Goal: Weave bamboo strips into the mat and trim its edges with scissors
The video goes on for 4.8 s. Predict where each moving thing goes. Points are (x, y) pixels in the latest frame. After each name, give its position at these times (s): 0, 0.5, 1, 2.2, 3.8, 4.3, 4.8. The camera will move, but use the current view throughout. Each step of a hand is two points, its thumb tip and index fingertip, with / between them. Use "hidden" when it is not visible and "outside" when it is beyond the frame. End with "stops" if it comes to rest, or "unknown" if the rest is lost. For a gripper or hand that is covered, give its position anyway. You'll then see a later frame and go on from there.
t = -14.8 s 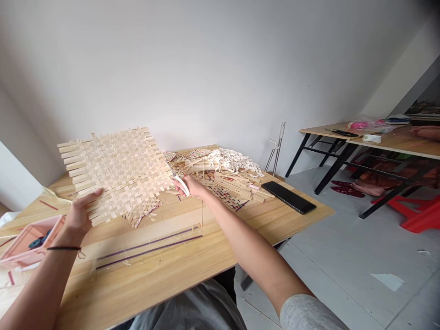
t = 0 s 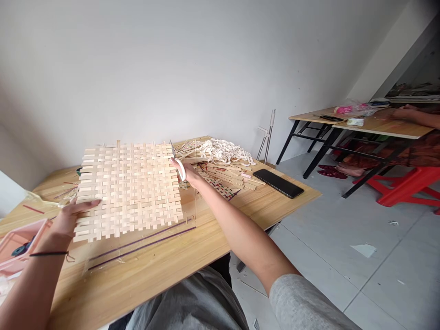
square woven bamboo mat: hidden hidden (126, 188) (121, 180) (124, 177) (123, 179) (133, 164)
white-handled scissors: hidden (176, 164) (176, 164) (176, 165) (173, 164) (173, 163) (186, 150)

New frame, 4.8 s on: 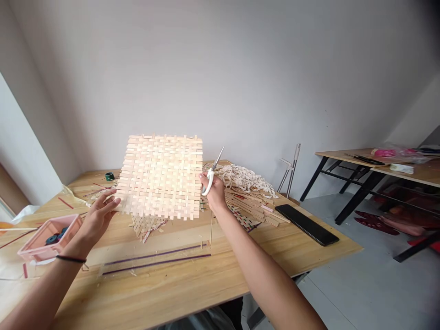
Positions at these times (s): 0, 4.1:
white-handled scissors: (212, 172) (202, 186)
right hand: (198, 174)/(200, 178) (191, 182)/(198, 195)

